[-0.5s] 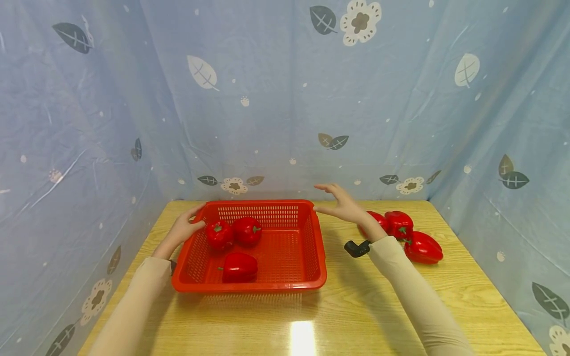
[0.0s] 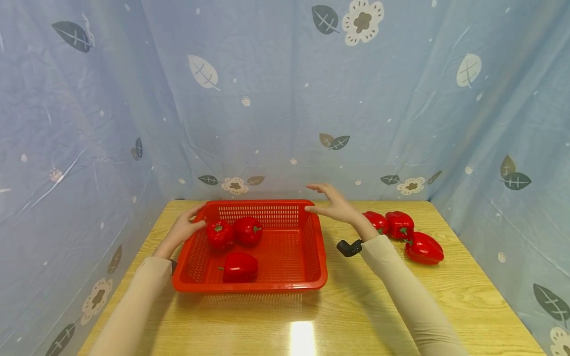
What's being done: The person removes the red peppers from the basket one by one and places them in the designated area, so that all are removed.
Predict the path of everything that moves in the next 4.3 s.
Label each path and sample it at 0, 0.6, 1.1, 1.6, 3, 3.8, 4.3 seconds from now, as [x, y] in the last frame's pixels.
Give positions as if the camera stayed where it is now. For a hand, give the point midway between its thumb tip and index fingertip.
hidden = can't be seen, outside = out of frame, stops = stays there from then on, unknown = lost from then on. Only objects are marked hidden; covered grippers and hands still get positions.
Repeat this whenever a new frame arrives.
right hand: [307, 198] [294, 199] [286, 204] [275, 209] [255, 215] [252, 222] [251, 225]

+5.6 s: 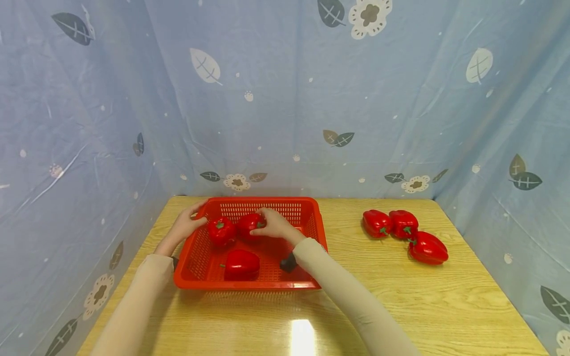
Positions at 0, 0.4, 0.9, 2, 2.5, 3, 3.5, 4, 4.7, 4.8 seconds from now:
red bell pepper: [250, 226] [251, 223] [252, 221] [256, 212] [261, 207] [267, 205] [275, 202] [281, 200] [290, 199] [292, 199]
right hand: [253, 224] [253, 220] [254, 218] [259, 209] [264, 205] [271, 202] [280, 200] [288, 198] [297, 197] [299, 197]

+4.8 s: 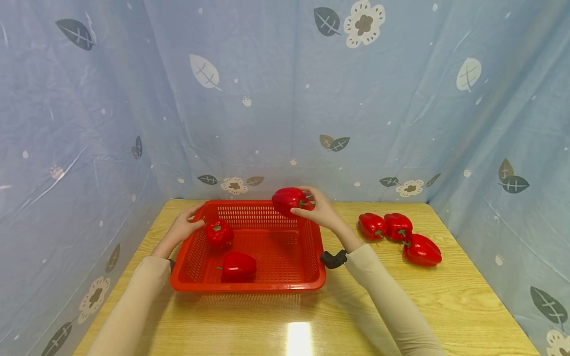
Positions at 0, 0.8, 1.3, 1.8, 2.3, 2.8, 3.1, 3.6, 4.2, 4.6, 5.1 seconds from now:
red bell pepper: [289, 202] [303, 199] [312, 197] [320, 201] [328, 208] [337, 214] [341, 219] [342, 224] stops
right hand: [296, 200] [310, 198] [321, 196] [329, 200] [338, 208] [346, 213] [349, 220] [350, 225] stops

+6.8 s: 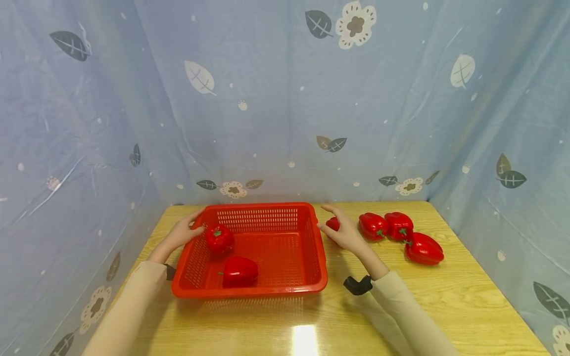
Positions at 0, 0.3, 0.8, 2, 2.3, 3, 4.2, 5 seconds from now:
right hand: [323, 217] [312, 218] [301, 221] [292, 228] [285, 225] [272, 224] [247, 235] [237, 243]

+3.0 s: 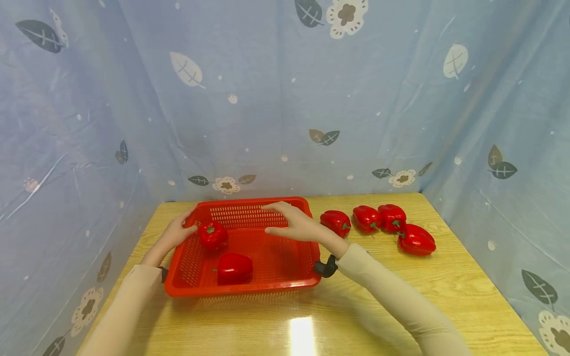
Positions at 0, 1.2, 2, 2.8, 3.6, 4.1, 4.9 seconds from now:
right hand: [265, 221] [240, 232] [230, 240] [227, 247] [226, 258] [228, 263] [229, 264]

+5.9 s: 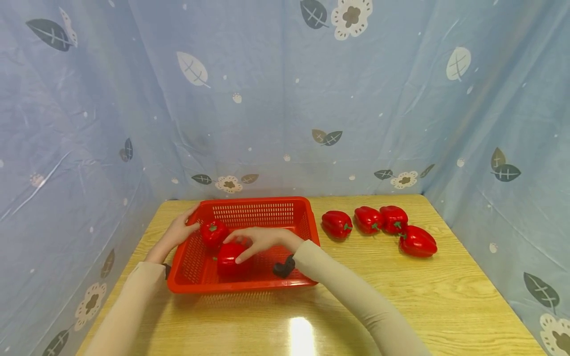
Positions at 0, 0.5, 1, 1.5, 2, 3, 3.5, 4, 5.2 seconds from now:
red bell pepper: [234, 258] [237, 252] [244, 247] [252, 241] [262, 236] [282, 224] [297, 220] [312, 219] [335, 223]
right hand: [231, 255] [235, 247] [243, 242] [253, 237] [264, 231] [288, 219] [304, 215] [320, 214] [345, 218]

